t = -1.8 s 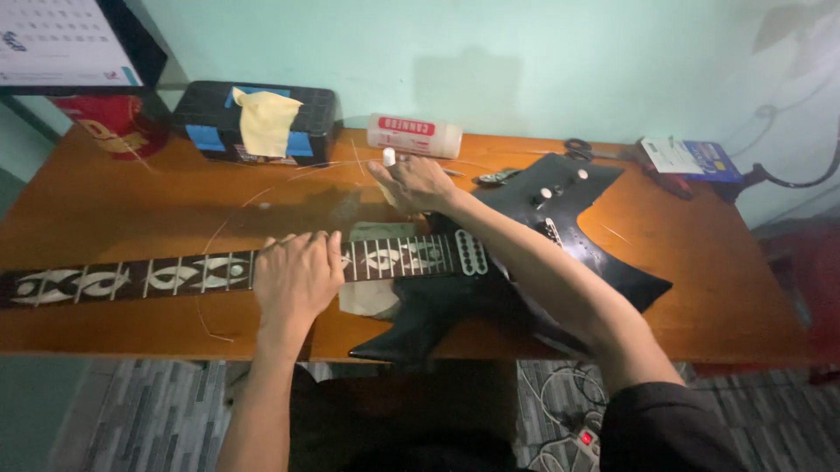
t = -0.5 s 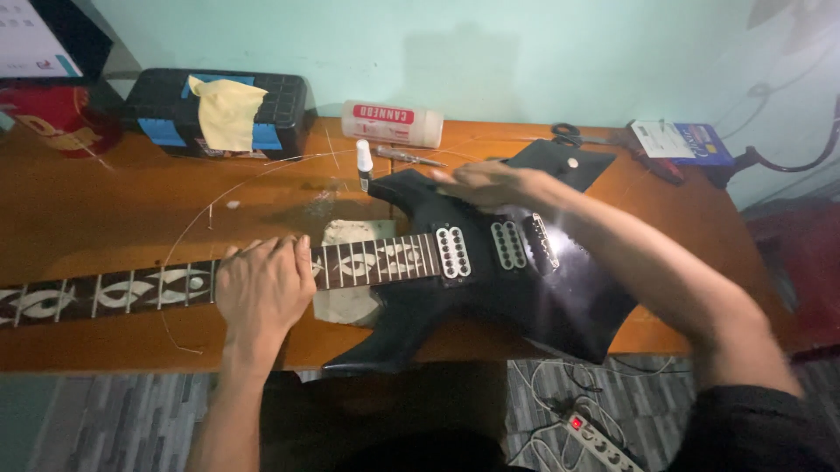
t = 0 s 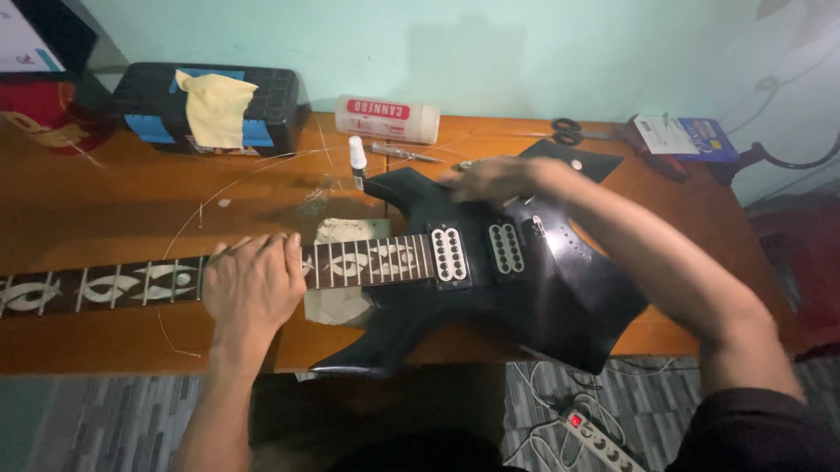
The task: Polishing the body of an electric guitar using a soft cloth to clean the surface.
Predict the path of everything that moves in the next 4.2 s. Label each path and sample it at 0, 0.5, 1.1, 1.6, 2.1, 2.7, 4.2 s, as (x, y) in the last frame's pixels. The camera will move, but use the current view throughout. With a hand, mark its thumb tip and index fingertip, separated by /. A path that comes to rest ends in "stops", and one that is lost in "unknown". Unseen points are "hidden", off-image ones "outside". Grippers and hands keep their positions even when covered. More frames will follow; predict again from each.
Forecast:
yellow polishing cloth: (496, 197) (513, 164) (486, 193) (422, 201) (543, 158) (509, 178) (545, 164)
right hand: (468, 178)/(482, 187) (488, 164)/(508, 182) (427, 168)/(437, 177) (398, 179)/(400, 164) (512, 153)/(521, 158) (465, 168)/(501, 184) (504, 142)/(530, 162)

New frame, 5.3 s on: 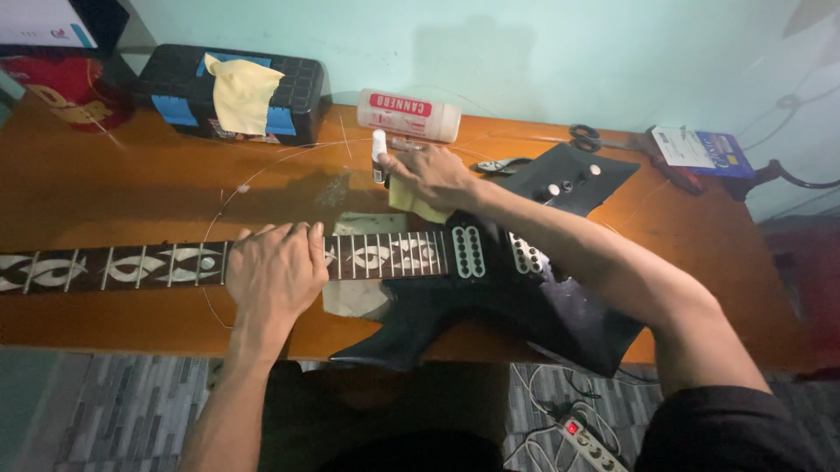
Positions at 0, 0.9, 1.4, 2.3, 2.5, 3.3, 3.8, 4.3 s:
yellow polishing cloth: (415, 199) (568, 154) (612, 193) (592, 215) (614, 201) (545, 163) (443, 181) (506, 168)
right hand: (383, 157)/(409, 183) (547, 121)/(560, 138) (613, 175)/(619, 168) (588, 261)/(564, 235) (622, 213)/(611, 191) (526, 159)/(538, 164) (395, 135)/(407, 171) (485, 180)/(501, 184)

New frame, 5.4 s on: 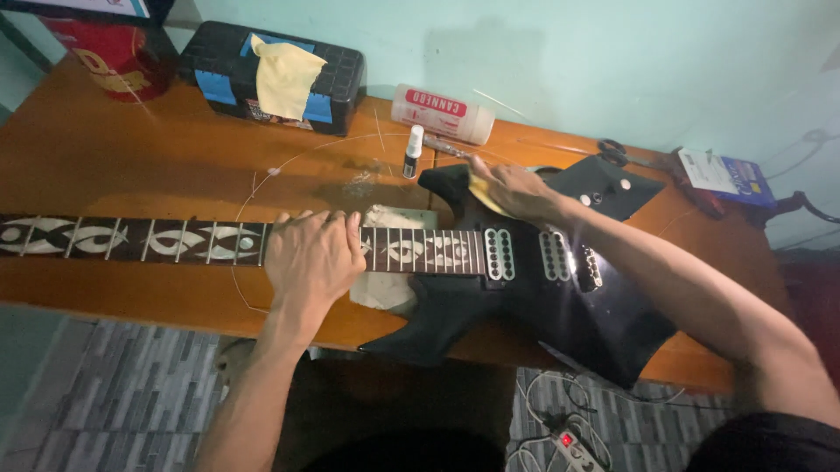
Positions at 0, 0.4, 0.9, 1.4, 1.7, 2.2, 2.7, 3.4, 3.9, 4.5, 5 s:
yellow polishing cloth: (484, 195) (579, 174) (468, 194) (432, 184) (456, 184) (405, 180) (446, 179) (457, 183) (454, 209) (429, 178) (452, 232)
right hand: (476, 182)/(477, 182) (537, 149)/(565, 186) (437, 181)/(442, 159) (414, 198)/(414, 167) (447, 215)/(453, 165) (414, 181)/(422, 173) (439, 204)/(446, 168) (443, 215)/(449, 156) (406, 228)/(432, 246) (432, 221)/(436, 216) (480, 223)/(469, 234)

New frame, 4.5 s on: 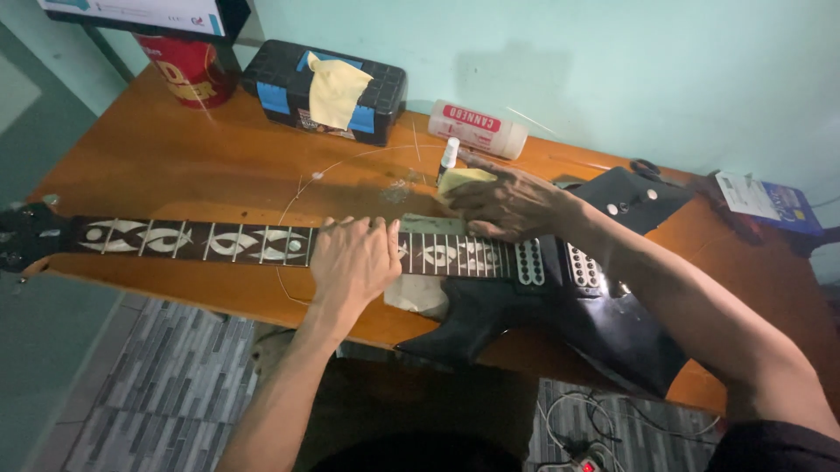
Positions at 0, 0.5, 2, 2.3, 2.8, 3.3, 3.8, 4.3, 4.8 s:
yellow polishing cloth: (465, 185) (483, 239) (458, 195) (505, 213) (450, 189) (493, 203) (470, 195) (480, 189) (445, 193)
right hand: (465, 226)/(469, 222) (511, 231)/(499, 242) (449, 192)/(432, 174) (537, 205)/(508, 198) (455, 156)/(470, 123) (512, 197)/(504, 137) (454, 208)/(457, 174) (467, 215)/(486, 185) (451, 206)/(448, 172)

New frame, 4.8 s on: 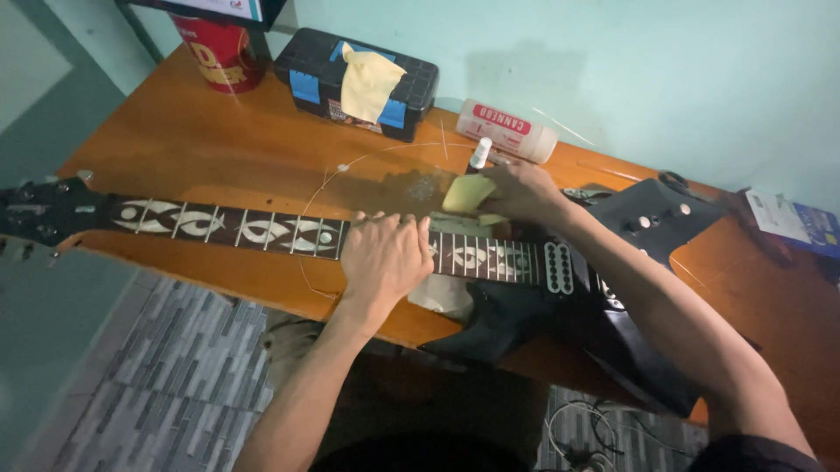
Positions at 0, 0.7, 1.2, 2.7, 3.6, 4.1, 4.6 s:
yellow polishing cloth: (470, 195) (481, 196) (513, 199) (676, 190) (657, 253) (719, 343) (660, 269)
right hand: (476, 210)/(474, 174) (472, 200)/(494, 183) (512, 223)/(536, 180) (652, 195)/(656, 193) (652, 259)/(644, 280) (722, 359)/(725, 353) (659, 282)/(663, 300)

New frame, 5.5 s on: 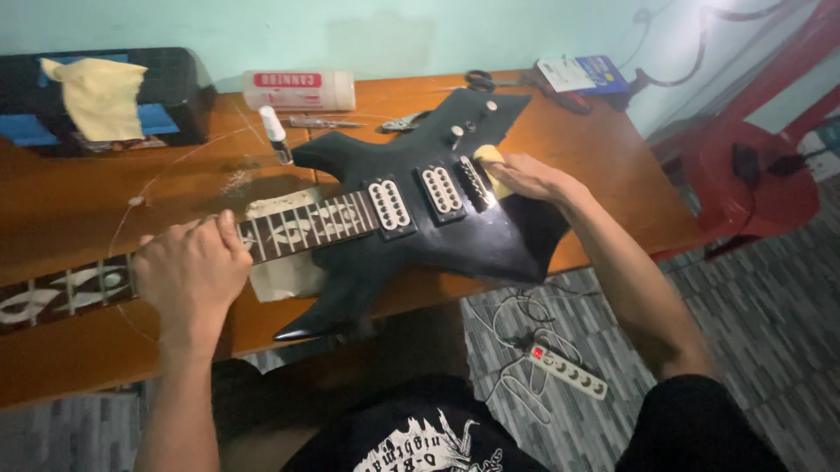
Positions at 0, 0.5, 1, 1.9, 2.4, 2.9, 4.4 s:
yellow polishing cloth: (493, 168) (511, 196) (487, 193) (487, 193) (487, 193) (487, 193) (506, 225)
short guitar string offcut: hidden hidden hidden (590, 224) (538, 124) (525, 91) hidden
right hand: (487, 168)/(482, 164) (493, 203)/(491, 170) (625, 197)/(613, 181) (583, 220)/(594, 220) (541, 124)/(554, 132) (534, 95)/(529, 99) (495, 205)/(493, 158)

